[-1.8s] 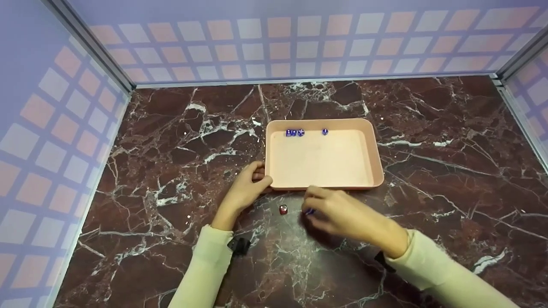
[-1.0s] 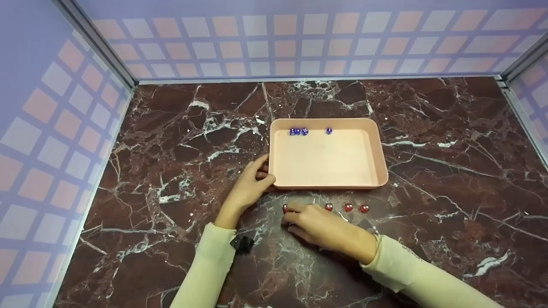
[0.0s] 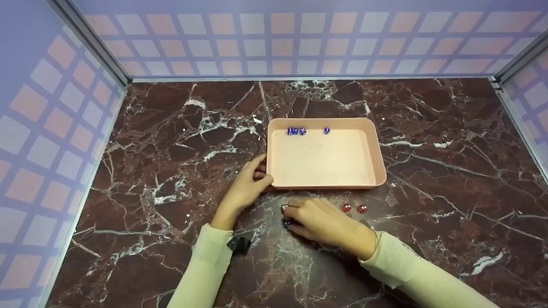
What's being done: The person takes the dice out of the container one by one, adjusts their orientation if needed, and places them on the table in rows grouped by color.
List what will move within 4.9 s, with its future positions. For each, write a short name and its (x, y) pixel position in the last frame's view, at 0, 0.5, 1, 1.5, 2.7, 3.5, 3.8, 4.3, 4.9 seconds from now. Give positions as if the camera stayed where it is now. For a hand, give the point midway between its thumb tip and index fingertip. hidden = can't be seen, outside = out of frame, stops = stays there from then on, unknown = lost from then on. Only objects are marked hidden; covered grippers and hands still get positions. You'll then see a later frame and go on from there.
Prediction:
blue die: (290, 132) (290, 132) (290, 132) (293, 142) (313, 189) (310, 216) (309, 226) stops
right hand: (286, 220) (294, 166) (295, 132) (288, 140) (305, 190) (301, 225) (301, 224) (320, 158) (329, 137)

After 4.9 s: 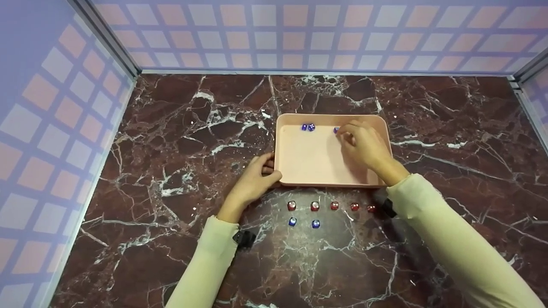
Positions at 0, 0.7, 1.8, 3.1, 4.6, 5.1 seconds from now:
blue die: (337, 130) (339, 134) (341, 209) (336, 222) stops
blue die: (311, 127) (311, 127) (311, 127) (311, 127) (323, 141) (336, 154)
right hand: (338, 134) (334, 134) (331, 206) (327, 179) (318, 141) (331, 149)

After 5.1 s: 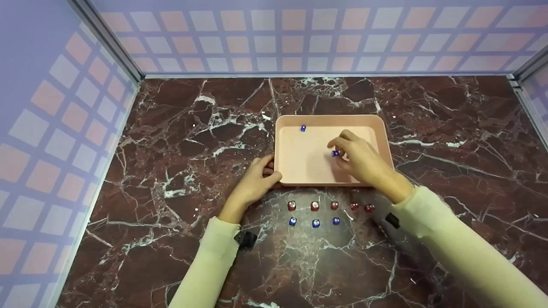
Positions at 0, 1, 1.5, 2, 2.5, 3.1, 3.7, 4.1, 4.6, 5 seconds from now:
blue die: (336, 154) (351, 185) (359, 205) (357, 221) stops
blue die: (302, 128) (302, 128) (302, 128) (302, 128) (302, 128) (302, 128) (302, 128) (302, 128) (303, 128) (311, 136)
right hand: (330, 150) (342, 183) (350, 203) (351, 220) (351, 221) (340, 199) (317, 150) (309, 132) (302, 130) (305, 136)

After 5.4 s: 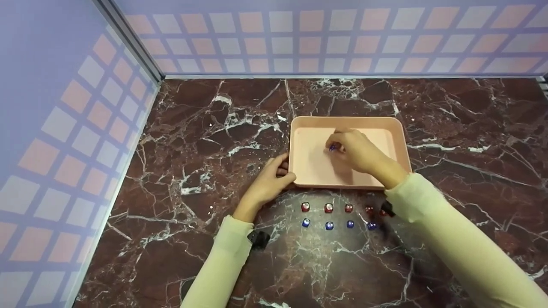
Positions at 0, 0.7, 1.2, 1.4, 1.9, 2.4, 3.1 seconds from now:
blue die: (333, 147) (368, 169) (390, 190) (396, 201) (391, 226) stops
right hand: (326, 147) (361, 166) (382, 189) (388, 199) (384, 222) (384, 225) (390, 224)

